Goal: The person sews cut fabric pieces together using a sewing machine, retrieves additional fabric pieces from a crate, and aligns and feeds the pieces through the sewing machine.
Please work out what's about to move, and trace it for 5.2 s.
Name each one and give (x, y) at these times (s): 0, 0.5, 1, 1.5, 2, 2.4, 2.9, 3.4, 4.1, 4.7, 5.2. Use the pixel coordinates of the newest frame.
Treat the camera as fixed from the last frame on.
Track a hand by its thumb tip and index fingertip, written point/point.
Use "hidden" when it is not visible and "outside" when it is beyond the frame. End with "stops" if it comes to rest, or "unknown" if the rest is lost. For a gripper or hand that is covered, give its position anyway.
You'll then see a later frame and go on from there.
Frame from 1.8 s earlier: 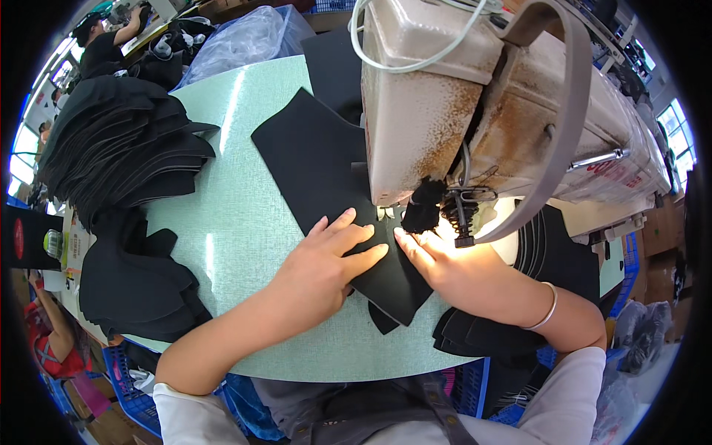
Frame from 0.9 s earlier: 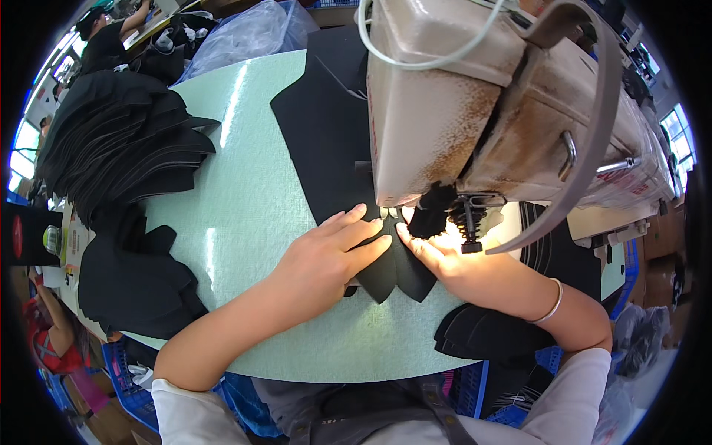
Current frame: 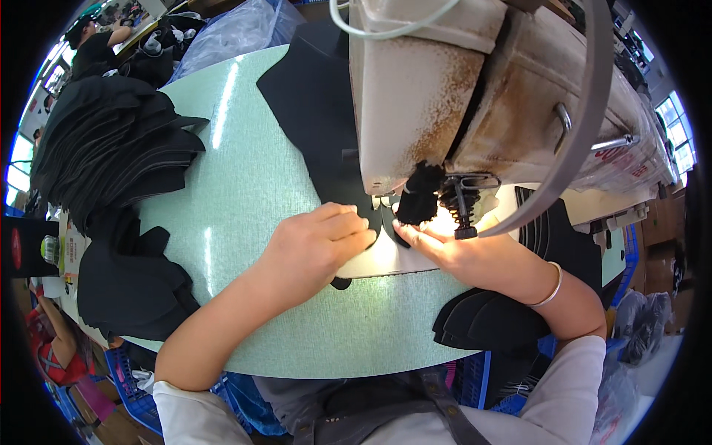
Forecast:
joined black fabric panels: (328, 128) (322, 121) (319, 114) (321, 92) stops
curved black fabric piece: (125, 278) (125, 278) (125, 278) (125, 278) (127, 286) (124, 276) (326, 267) (347, 273) (353, 274) (349, 271) (350, 264)
curved black fabric piece: hidden hidden hidden (519, 312) (535, 283) (537, 284) (440, 245) (441, 257) (424, 247) (413, 238) (409, 227)
left hand: (348, 250)/(365, 237) (345, 230)/(361, 217) (343, 231)/(362, 211) (343, 243)/(360, 213) (147, 315)/(120, 275) (113, 302)/(101, 261) (313, 314)/(337, 277) (346, 312)/(366, 261) (349, 319)/(373, 254) (354, 313)/(374, 250) (355, 306)/(372, 240)
right hand: (432, 245)/(409, 224) (427, 227)/(414, 214) (423, 227)/(404, 216) (434, 226)/(409, 214) (539, 342)/(549, 270) (560, 299)/(560, 252) (439, 291)/(434, 277) (428, 299)/(412, 250) (415, 299)/(399, 274) (415, 290)/(396, 266) (416, 285)/(395, 251)

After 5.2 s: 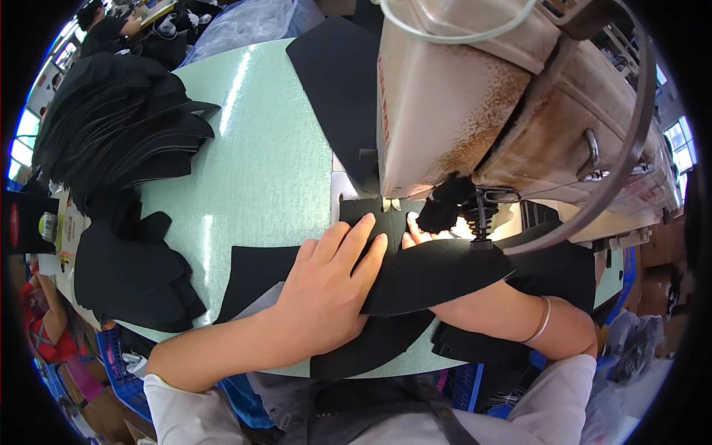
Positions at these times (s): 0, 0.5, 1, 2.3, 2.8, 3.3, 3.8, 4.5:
curved black fabric piece: (356, 265) (353, 254) (348, 241) (345, 199) (339, 182) (343, 172) (344, 174) (347, 150)
curved black fabric piece: (417, 231) (418, 228) (430, 243) (435, 249) (429, 248) (428, 247) (422, 259) (411, 245)
left hand: (356, 306)/(379, 241) (355, 294)/(382, 239) (334, 301)/(392, 263) (329, 258)/(381, 243) (328, 249)/(373, 231) (339, 246)/(380, 228) (344, 253)/(377, 235) (359, 264)/(380, 245)
right hand: (418, 289)/(401, 254) (418, 275)/(400, 250) (425, 291)/(402, 245) (455, 245)/(437, 226) (438, 240)/(438, 230) (449, 242)/(446, 232) (440, 248)/(443, 237) (434, 263)/(413, 240)

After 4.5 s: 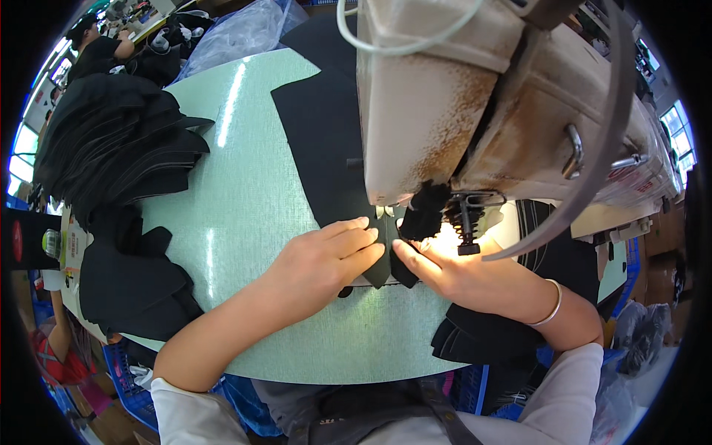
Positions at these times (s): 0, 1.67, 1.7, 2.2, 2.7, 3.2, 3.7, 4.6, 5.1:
curved black fabric piece: (334, 161) (332, 120) (331, 117) (312, 117) stops
curved black fabric piece: (406, 250) (404, 201) (404, 199) hidden hidden hidden hidden hidden hidden
curved black fabric piece: (126, 278) (126, 278) (126, 278) (137, 278) (135, 264) (125, 276) (347, 278) (362, 292) (362, 280)
curved black fabric piece: (517, 317) (517, 317) (517, 317) (531, 308) (541, 287) (513, 323) (455, 290) (431, 273) (429, 261)
left hand: (356, 272)/(376, 252) (353, 234)/(368, 213) (354, 235)/(369, 214) (153, 303)/(124, 254) (113, 296)/(102, 258) (105, 301)/(85, 257) (354, 323)/(373, 263) (356, 333)/(380, 261) (356, 318)/(382, 251)
right hand: (431, 268)/(408, 245) (422, 229)/(406, 217) (422, 229)/(406, 217) (530, 330)/(534, 271) (524, 336)/(523, 293) (518, 321)/(510, 287) (445, 272)/(429, 245) (430, 296)/(409, 263) (431, 287)/(407, 251)

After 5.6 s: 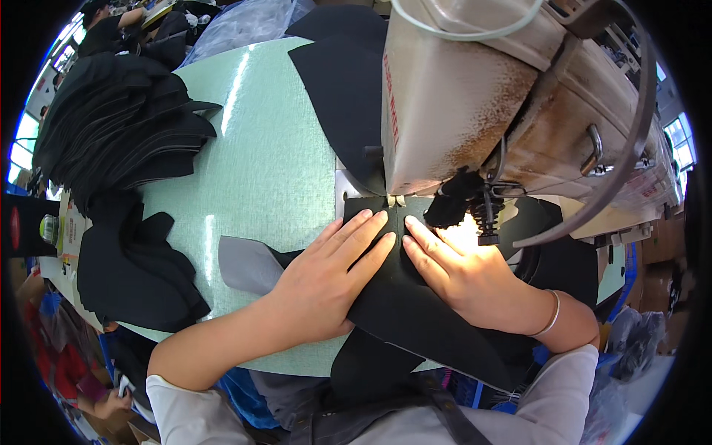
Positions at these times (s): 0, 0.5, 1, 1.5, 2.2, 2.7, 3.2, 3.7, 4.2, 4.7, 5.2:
curved black fabric piece: (367, 267) (366, 261) (358, 243) (341, 226) (346, 207) (346, 192) (345, 182) (347, 175) (348, 164) (349, 153) (352, 139)
curved black fabric piece: (439, 251) (437, 247) (434, 241) (436, 233) (438, 246) (431, 248) (429, 249) (424, 253) (420, 253) (414, 248) (412, 237)
left hand: (359, 307)/(389, 238) (355, 306)/(389, 238) (344, 274)/(381, 235) (346, 313)/(396, 239) (327, 266)/(379, 240) (333, 258)/(385, 237) (347, 265)/(386, 239) (348, 260)/(383, 237) (352, 262)/(382, 233) (362, 256)/(384, 228) (362, 258)/(381, 239)
right hand: (438, 280)/(413, 241) (436, 274)/(410, 236) (439, 253)/(419, 226) (444, 267)/(430, 243) (467, 252)/(444, 227) (463, 250)/(458, 237) (454, 255)/(445, 244) (443, 248)/(440, 238) (438, 254)/(424, 235) (436, 266)/(409, 239) (440, 252)/(408, 228)

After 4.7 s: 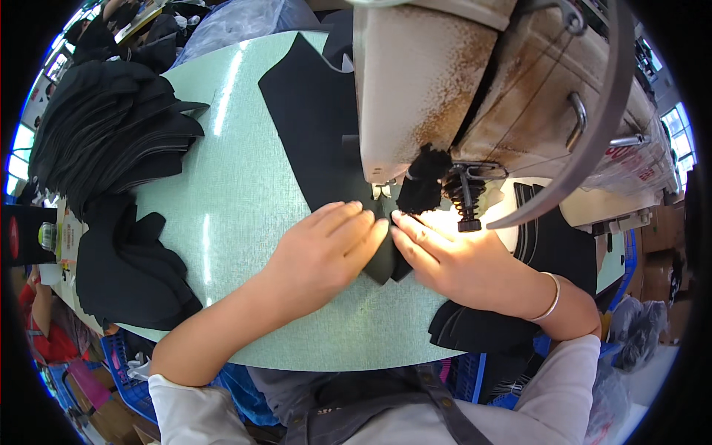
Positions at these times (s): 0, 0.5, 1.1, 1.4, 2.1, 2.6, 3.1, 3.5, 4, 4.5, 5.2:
curved black fabric piece: (332, 145) (333, 130) (330, 108) (331, 105) (330, 96) (327, 88) stops
curved black fabric piece: (404, 239) (402, 228) (396, 200) (395, 197) hidden hidden hidden hidden hidden hidden hidden
curved black fabric piece: (122, 267) (122, 267) (122, 267) (122, 267) (122, 267) (122, 267) (130, 255) (137, 253) (334, 241) (347, 262) (355, 269)
curved black fabric piece: (512, 317) (512, 317) (512, 317) (512, 317) (512, 317) (512, 317) (519, 296) (539, 291) (442, 269) (440, 264) (426, 251)
left hand: (351, 249)/(371, 220) (350, 251)/(368, 230) (339, 223)/(357, 209) (343, 219)/(361, 209) (340, 222)/(365, 193) (187, 298)/(155, 227) (140, 307)/(115, 266) (99, 282)/(92, 236) (323, 308)/(350, 263) (346, 299)/(364, 244) (356, 293)/(372, 248)
right hand: (427, 257)/(399, 230) (431, 242)/(397, 219) (434, 224)/(430, 219) (428, 223)/(420, 217) (436, 223)/(408, 203) (513, 299)/(499, 254) (533, 329)/(541, 273) (575, 289)/(587, 242) (452, 287)/(429, 249) (433, 286)/(417, 245) (427, 293)/(410, 253)

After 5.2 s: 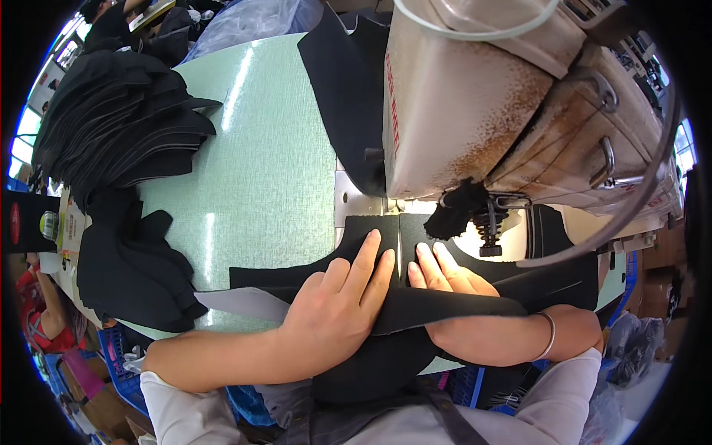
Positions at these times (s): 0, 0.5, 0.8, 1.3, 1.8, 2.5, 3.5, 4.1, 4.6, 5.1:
curved black fabric piece: (362, 278) (360, 280) (362, 278) (361, 273) (365, 257) (354, 242) (342, 220) (343, 196) (341, 181) (342, 175)
curved black fabric piece: (439, 267) (436, 268) (440, 267) (437, 258) (438, 242) (437, 236) (437, 240) (436, 246) (432, 251) (421, 262)
left hand: (363, 303)/(382, 259) (364, 297)/(382, 258) (367, 300)/(388, 256) (368, 297)/(392, 253) (371, 285)/(391, 239) (359, 296)/(391, 243) (338, 277)/(380, 239) (324, 247)/(376, 229) (337, 254)/(382, 235) (338, 255)/(379, 239)
right hand: (433, 305)/(419, 266) (425, 319)/(414, 274) (433, 315)/(420, 270) (436, 314)/(422, 275) (444, 299)/(424, 262) (443, 290)/(421, 254) (449, 274)/(429, 251) (454, 254)/(445, 241) (458, 255)/(455, 244) (455, 261)/(413, 231)

